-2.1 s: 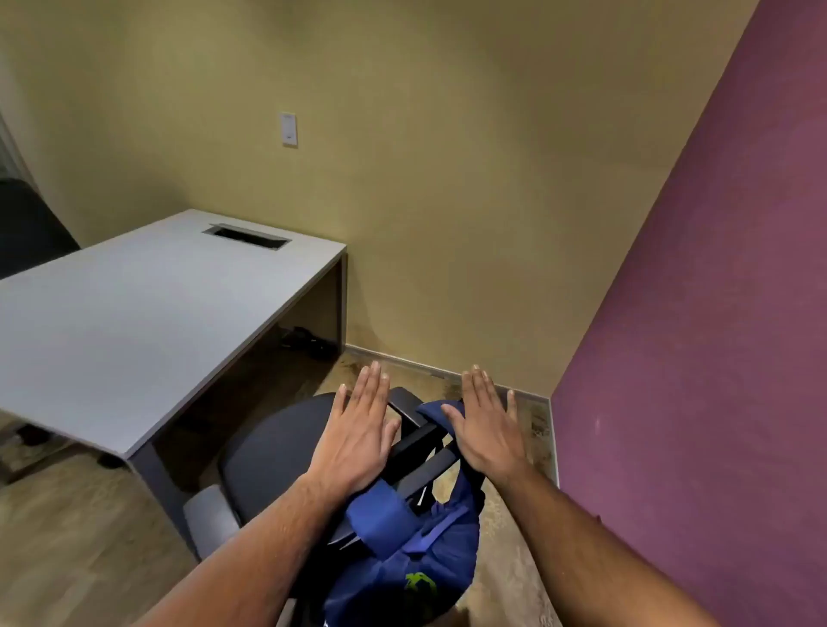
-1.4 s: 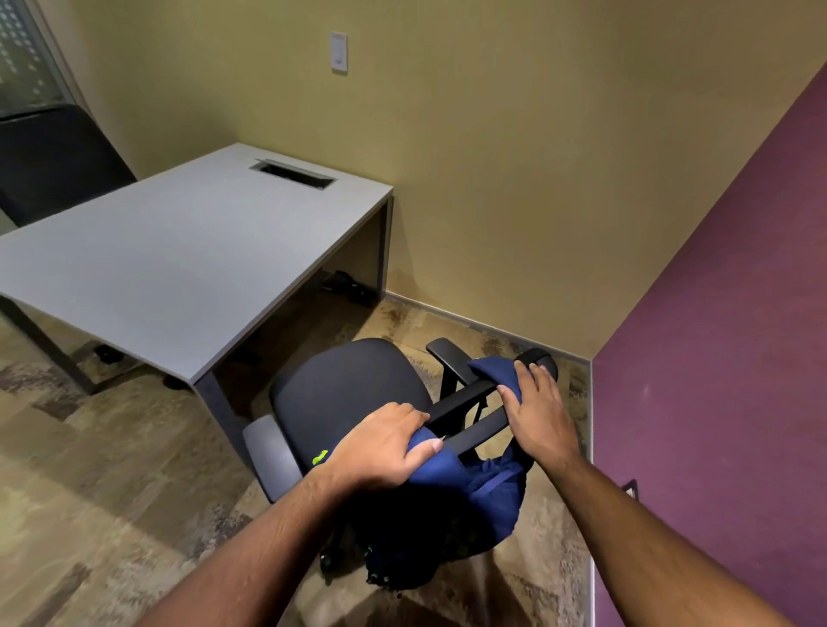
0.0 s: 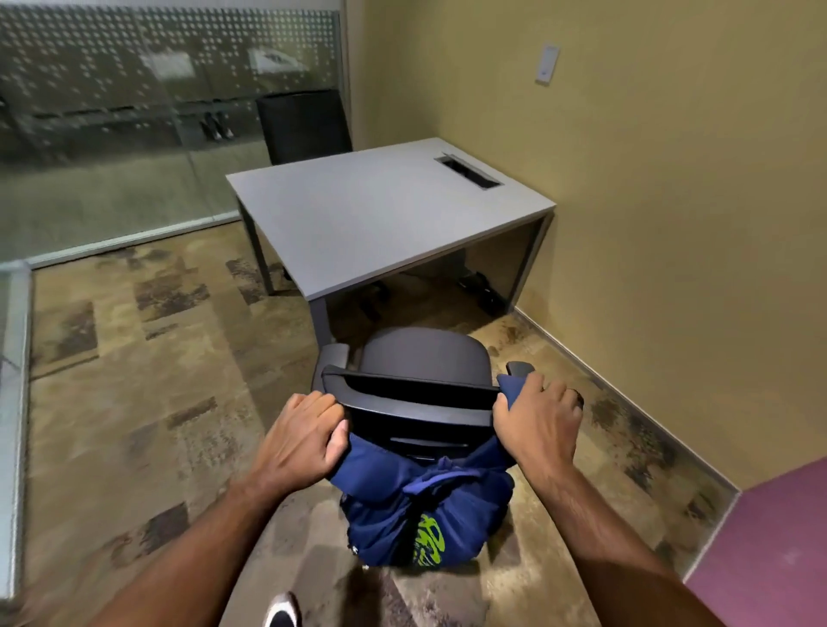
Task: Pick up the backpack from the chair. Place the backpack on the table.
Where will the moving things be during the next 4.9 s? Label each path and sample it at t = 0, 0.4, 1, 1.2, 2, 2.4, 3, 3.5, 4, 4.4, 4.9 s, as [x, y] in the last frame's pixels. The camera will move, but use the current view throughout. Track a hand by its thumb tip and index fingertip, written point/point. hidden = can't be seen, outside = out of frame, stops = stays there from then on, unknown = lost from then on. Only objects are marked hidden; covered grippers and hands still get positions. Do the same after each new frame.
blue backpack with green lettering: [425, 507] [478, 529] [494, 522] [493, 556] outside [462, 614] [590, 609] [691, 523] [747, 441] [740, 372] [712, 291]
left hand: [342, 418]/[332, 430] [405, 448]/[388, 460] [453, 517]/[438, 429] [466, 535]/[462, 453] [455, 556]/[455, 548] [487, 547]/[489, 539] [587, 510]/[596, 511] [663, 449]/[668, 444] [700, 364]/[701, 364] [699, 311]/[695, 308] [672, 255]/[666, 254]
right hand: [502, 401]/[534, 394] [565, 385]/[597, 384] [587, 397]/[619, 399] [591, 420]/[622, 424] outside/[509, 595] [545, 607]/[547, 589] [667, 568]/[662, 563] [746, 493]/[739, 486] [807, 404]/[788, 396] [793, 343]/[777, 340] [742, 268]/[729, 267]

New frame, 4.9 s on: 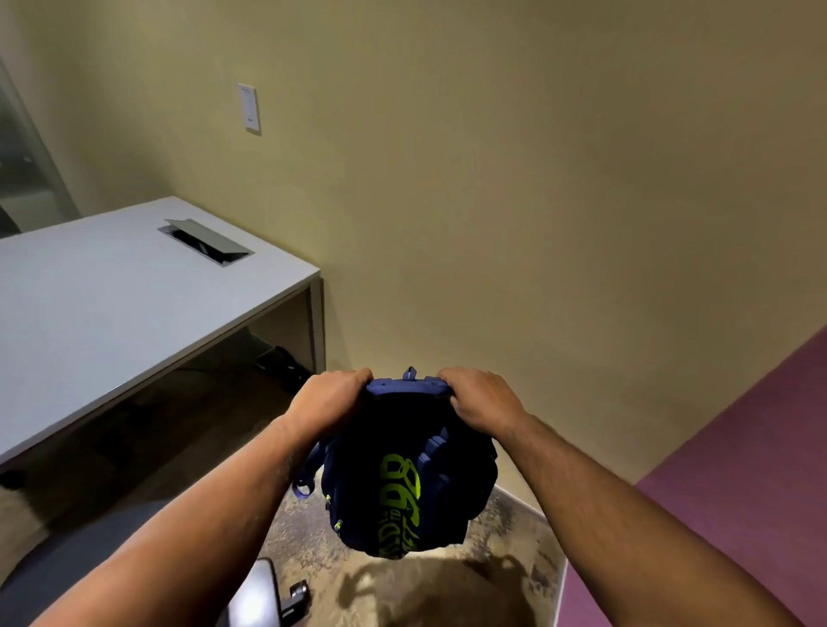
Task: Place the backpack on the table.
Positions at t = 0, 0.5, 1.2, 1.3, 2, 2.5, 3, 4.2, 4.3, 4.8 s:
blue backpack with green lettering: [408, 469] [373, 403] [346, 337] [342, 331] [297, 242] [270, 201] [254, 194] [263, 222] [263, 221] [253, 215]
left hand: [371, 392]/[366, 390] [339, 322]/[335, 323] [302, 262]/[296, 269] [302, 249]/[293, 258] [241, 143]/[230, 147] [215, 94]/[219, 90] [217, 92]/[221, 84] [250, 143]/[239, 118] [247, 142]/[237, 117] [222, 150]/[215, 128]
right hand: [459, 391]/[446, 391] [409, 314]/[400, 317] [367, 250]/[363, 252] [362, 241]/[357, 243] [294, 137]/[298, 143] [270, 98]/[278, 106] [260, 98]/[267, 107] [280, 146]/[267, 125] [278, 146]/[267, 124] [258, 142]/[262, 125]

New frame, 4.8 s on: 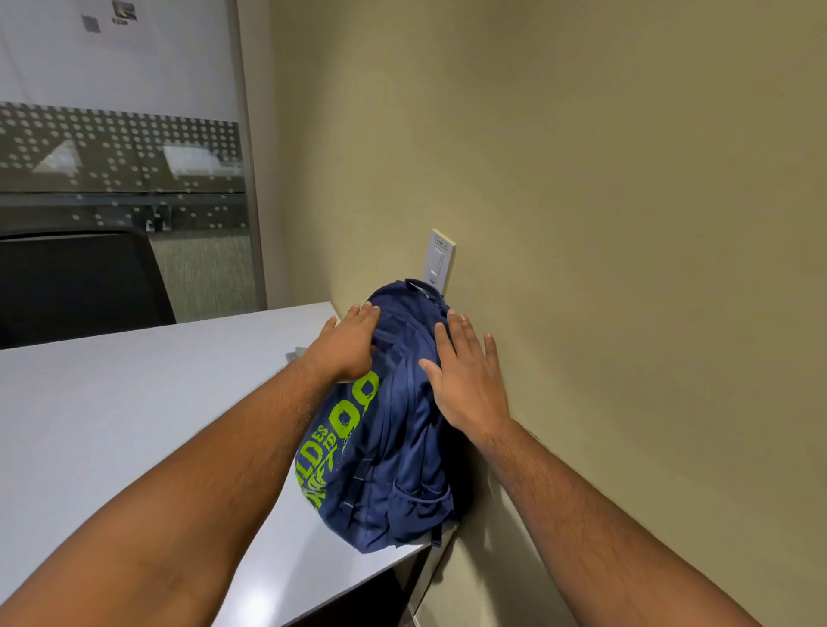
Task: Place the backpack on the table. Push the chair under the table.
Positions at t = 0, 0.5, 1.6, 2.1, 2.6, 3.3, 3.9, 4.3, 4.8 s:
left hand: [367, 342]/[372, 301] [367, 402]/[369, 355] outside outside unknown
right hand: [427, 357]/[446, 320] [435, 413]/[462, 368] outside unknown

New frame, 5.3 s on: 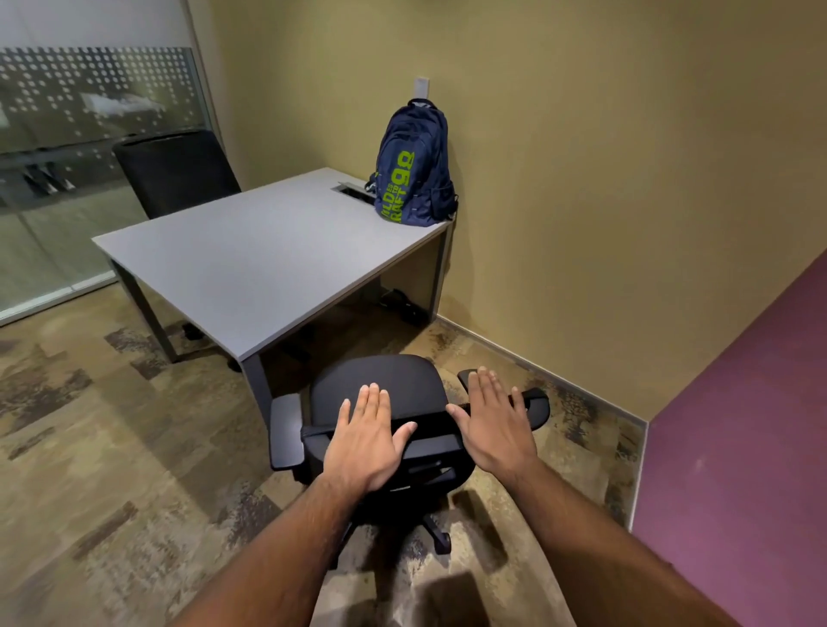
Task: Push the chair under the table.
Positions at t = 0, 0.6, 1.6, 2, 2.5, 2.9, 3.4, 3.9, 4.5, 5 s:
black office chair with armrests: [398, 450] [405, 454] [417, 422] [421, 400] [432, 353] [432, 319] [447, 284] [442, 262] [422, 243] [420, 235]
left hand: [411, 418]/[382, 385] [422, 464]/[388, 408] [425, 416]/[388, 381] [429, 388]/[395, 356] [440, 346]/[404, 325] [442, 311]/[406, 299] [449, 275]/[412, 268] [442, 249]/[405, 248] [424, 229]/[390, 231] [416, 223]/[383, 225]
right hand: [452, 401]/[475, 370] [460, 447]/[470, 397] [453, 407]/[470, 366] [455, 383]/[463, 346] [461, 342]/[459, 314] [459, 309]/[454, 288] [462, 269]/[449, 256] [452, 244]/[434, 234] [431, 225]/[415, 217] [425, 219]/[408, 213]

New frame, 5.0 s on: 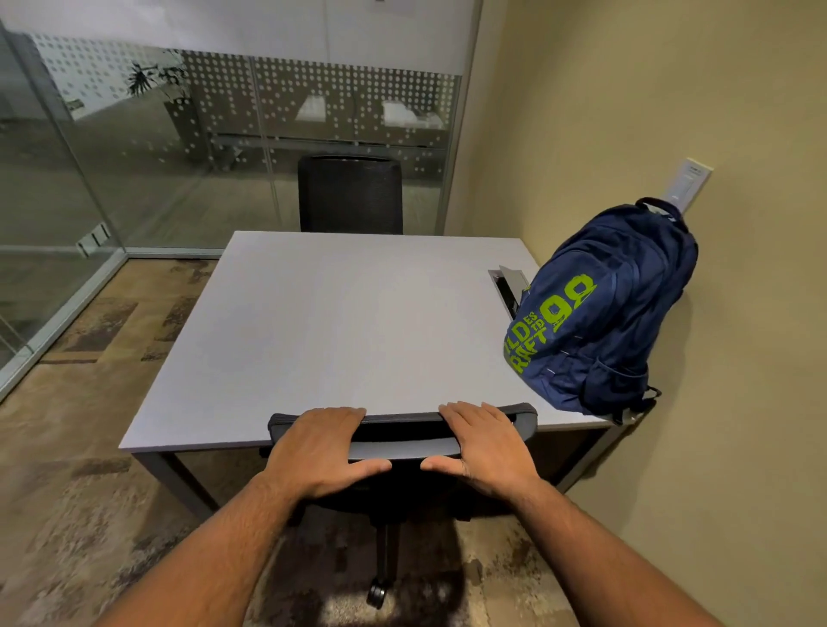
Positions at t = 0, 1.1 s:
left hand: [390, 461]/[365, 409] [379, 376]/[368, 344]
right hand: [422, 460]/[443, 408] [424, 382]/[432, 360]

